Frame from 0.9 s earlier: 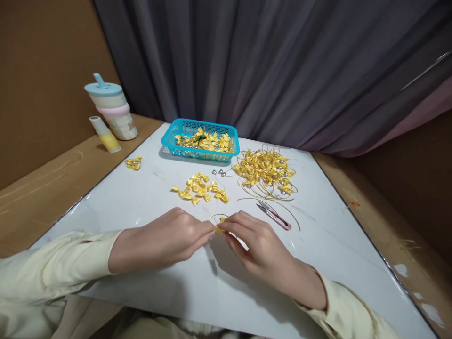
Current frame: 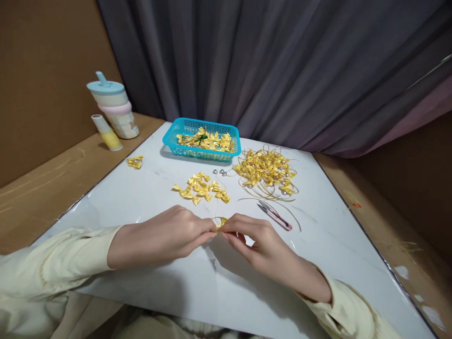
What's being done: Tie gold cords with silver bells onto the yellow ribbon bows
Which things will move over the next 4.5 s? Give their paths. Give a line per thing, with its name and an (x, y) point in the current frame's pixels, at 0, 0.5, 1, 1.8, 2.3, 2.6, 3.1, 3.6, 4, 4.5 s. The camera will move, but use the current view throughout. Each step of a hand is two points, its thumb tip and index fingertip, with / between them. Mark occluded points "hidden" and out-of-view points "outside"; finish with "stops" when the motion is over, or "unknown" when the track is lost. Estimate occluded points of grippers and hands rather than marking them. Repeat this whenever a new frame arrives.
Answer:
yellow ribbon bow: (222, 224) (222, 223) (221, 227) (227, 218) (236, 215) (241, 213) (246, 213) stops
gold cord with silver bell: (218, 218) (217, 220) (225, 236) (235, 247) (237, 222) (241, 218) (246, 221) (247, 219) stops
left hand: (213, 233)/(207, 241) (214, 237)/(203, 245) (217, 230)/(218, 230) (226, 222)/(221, 223) (233, 213)/(229, 224) (239, 209)/(229, 220) (242, 212)/(233, 226) (245, 215)/(235, 223) (243, 210)/(240, 221) (246, 215)/(244, 221)
right hand: (227, 234)/(217, 240) (227, 239)/(215, 241) (236, 234)/(218, 231) (246, 239)/(242, 254) (246, 223)/(237, 229) (247, 217)/(241, 224) (255, 216)/(246, 226) (253, 214)/(249, 222) (257, 213)/(253, 223) (259, 216)/(253, 225)

